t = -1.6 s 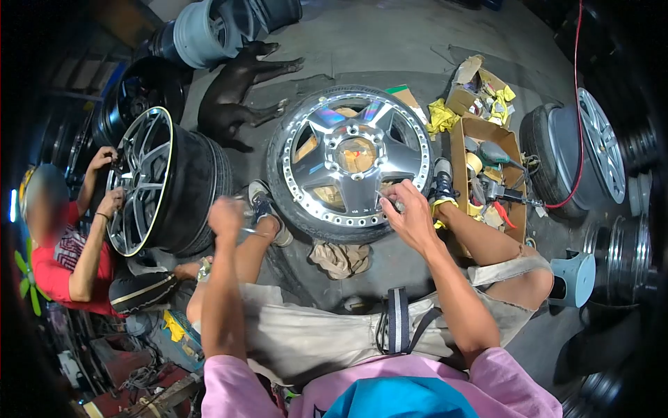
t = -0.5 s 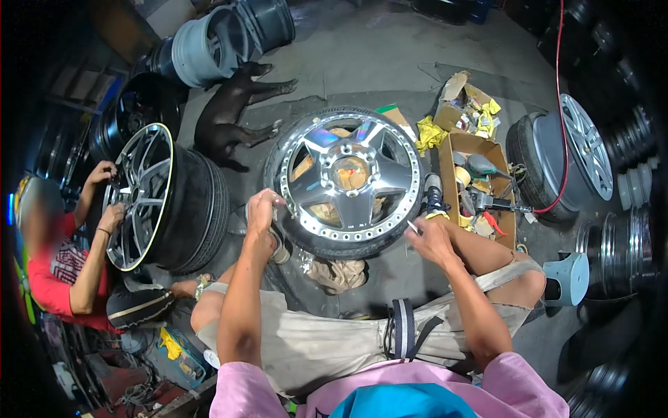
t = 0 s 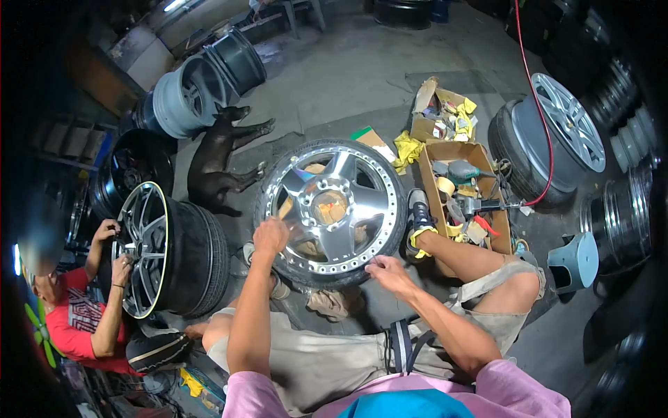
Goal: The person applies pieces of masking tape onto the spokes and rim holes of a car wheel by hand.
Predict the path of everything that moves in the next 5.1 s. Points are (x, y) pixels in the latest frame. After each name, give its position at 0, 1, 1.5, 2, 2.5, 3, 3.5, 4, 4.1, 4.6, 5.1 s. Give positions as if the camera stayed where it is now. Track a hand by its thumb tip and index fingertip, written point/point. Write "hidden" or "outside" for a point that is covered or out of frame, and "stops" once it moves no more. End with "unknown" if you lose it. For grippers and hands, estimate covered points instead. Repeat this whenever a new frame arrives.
crumpled wad of masking tape: (283, 259) (329, 277) (349, 305) (350, 304) (351, 303) (342, 271) (339, 269) (328, 280) (326, 282) (315, 293) (339, 293)
small thin metal blade: (373, 265) (376, 266) (377, 265) (385, 258) (413, 248) (395, 255) (411, 242) (406, 241) (406, 242) (374, 302) (364, 302)
left hand: (282, 223)/(277, 228) (323, 265)/(329, 277) (354, 291)/(349, 295) (372, 292)/(362, 296) (362, 311)/(365, 301) (348, 269)/(348, 261) (341, 271)/(342, 262) (343, 270)/(344, 263) (342, 273)/(341, 269) (335, 292)/(327, 293) (345, 272)/(347, 278)
right hand: (367, 267)/(367, 266) (368, 266)/(374, 266) (368, 267)/(372, 266) (389, 251)/(385, 261) (401, 244)/(407, 254) (391, 261)/(397, 267) (403, 231)/(405, 243) (397, 234)/(400, 246) (394, 235)/(398, 247) (354, 270)/(357, 274) (352, 274)/(354, 279)

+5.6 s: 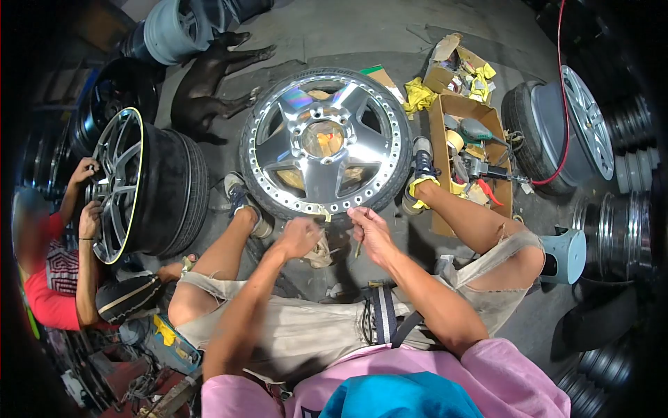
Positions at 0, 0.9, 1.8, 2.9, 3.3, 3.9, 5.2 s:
crumpled wad of masking tape: (316, 224) (336, 229) (340, 228) (313, 226) (287, 238) (306, 237) (273, 225)
small thin metal blade: (359, 248) (360, 252) (376, 252) (352, 247) (343, 237) (341, 264) (363, 213)
left hand: (312, 235)/(306, 238) (342, 215)/(341, 216) (345, 213)/(346, 214) (325, 222)/(322, 223) (292, 242)/(287, 234) (306, 218)/(308, 221) (280, 225)/(275, 221)
right hand: (350, 211)/(352, 212) (352, 214)/(353, 220) (363, 216)/(364, 220) (344, 214)/(346, 215) (338, 216)/(339, 220) (317, 243)/(319, 244) (350, 223)/(354, 223)

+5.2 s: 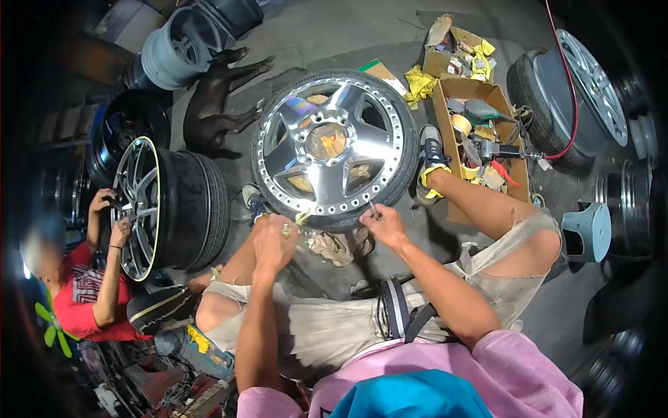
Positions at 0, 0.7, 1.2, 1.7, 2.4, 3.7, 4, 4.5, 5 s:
crumpled wad of masking tape: (287, 229) (200, 200) (197, 166) (241, 176) (304, 192) (284, 267) (164, 291) (171, 322) (311, 264)
small thin metal blade: (374, 209) (398, 200) (400, 203) hidden hidden (395, 177) (395, 174) (394, 170) (387, 209)
left hand: (294, 228)/(288, 225) (204, 196)/(205, 198) (194, 153)/(188, 146) (260, 147)/(270, 132) (307, 192)/(299, 190) (293, 265)/(291, 262) (161, 314)/(157, 305) (172, 311)/(178, 309) (319, 265)/(306, 246)
right hand: (362, 220)/(367, 220) (381, 202)/(384, 206) (386, 200)/(389, 205) (361, 214)/(354, 207) (395, 129)/(390, 129) (385, 174)/(385, 179) (385, 175)/(386, 179) (387, 168)/(388, 162) (393, 209)/(393, 206)

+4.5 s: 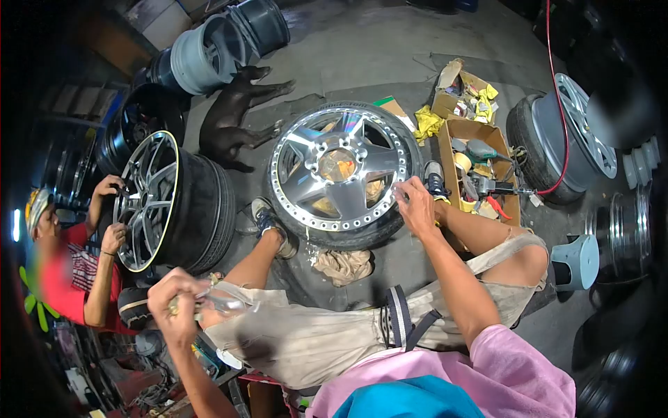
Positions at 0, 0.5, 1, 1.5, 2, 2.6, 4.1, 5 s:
crumpled wad of masking tape: (186, 304) (327, 269) (315, 264) (323, 253) (342, 256) (314, 260) (307, 260) (348, 269)
small thin metal blade: (403, 195) (395, 230) (397, 200) hidden hidden (385, 234) (401, 230) hidden
left hand: (189, 294)/(197, 292) (334, 271)/(324, 252) (326, 265)/(323, 264) (325, 254)/(322, 252) (354, 266)/(338, 248) (318, 249)/(317, 251) (313, 240)/(309, 244) (332, 263)/(334, 266)
right hand: (398, 194)/(398, 188) (400, 230)/(400, 227) (396, 203)/(395, 196) (392, 235)/(390, 228) (358, 257)/(356, 262) (369, 238)/(371, 240) (401, 191)/(398, 199) (339, 284)/(338, 250)

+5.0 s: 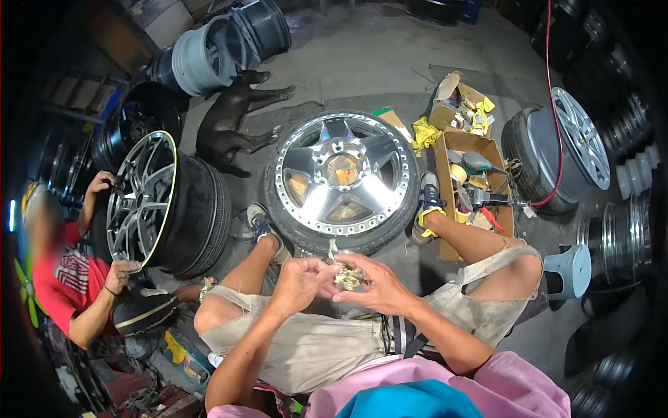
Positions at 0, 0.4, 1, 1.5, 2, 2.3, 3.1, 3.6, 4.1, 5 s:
crumpled wad of masking tape: (349, 278) (377, 268) (369, 278) (349, 263) (335, 273) (331, 259) (342, 256) (349, 254) (339, 279) (319, 259)
small thin metal blade: hidden hidden hidden hidden (385, 220) (378, 235) (375, 233) (378, 252) (366, 242) (362, 238)
left hand: (332, 271)/(333, 275) (323, 292)/(332, 281) (468, 358)/(489, 319) (352, 270)/(355, 246) (337, 274)/(331, 280) (336, 260)/(334, 246) (342, 254)/(338, 253) (352, 260)/(349, 246) (340, 263)/(333, 259) (325, 260)/(318, 257)
right hand: (339, 292)/(339, 259) (367, 271)/(370, 267) (362, 284)/(367, 271) (358, 259)/(361, 251) (377, 220)/(382, 215) (370, 234)/(373, 230) (369, 232)/(370, 227) (365, 252)/(369, 252) (356, 237)/(363, 237) (353, 234)/(355, 228)

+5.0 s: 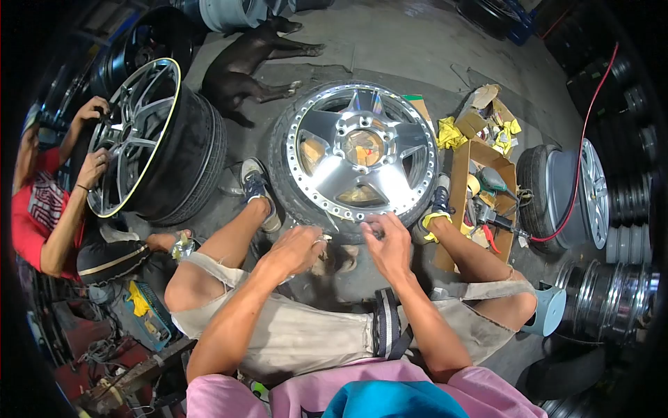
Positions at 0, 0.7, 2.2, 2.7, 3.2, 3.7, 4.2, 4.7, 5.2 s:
crumpled wad of masking tape: (322, 242) (308, 232) (283, 201) (300, 200) (282, 192) (128, 100) (147, 105) (175, 114) (211, 149)
small thin metal blade: (376, 232) (338, 260) hidden (399, 231) (394, 232) (419, 246) (406, 254) hidden hidden
left hand: (329, 246)/(319, 240) (325, 216)/(309, 230) (301, 198)/(288, 215) (308, 202)/(307, 199) (294, 192)/(287, 196) (128, 79)/(112, 89) (122, 75)/(98, 95) (170, 124)/(180, 109) (231, 168)/(224, 150)
right hand: (366, 225)/(370, 219) (329, 255)/(330, 250) (388, 225)/(383, 222) (390, 227)/(390, 225) (383, 231)/(381, 229) (409, 239)/(407, 238) (393, 255)/(395, 252) (442, 162)/(424, 117) (440, 107)/(401, 87)

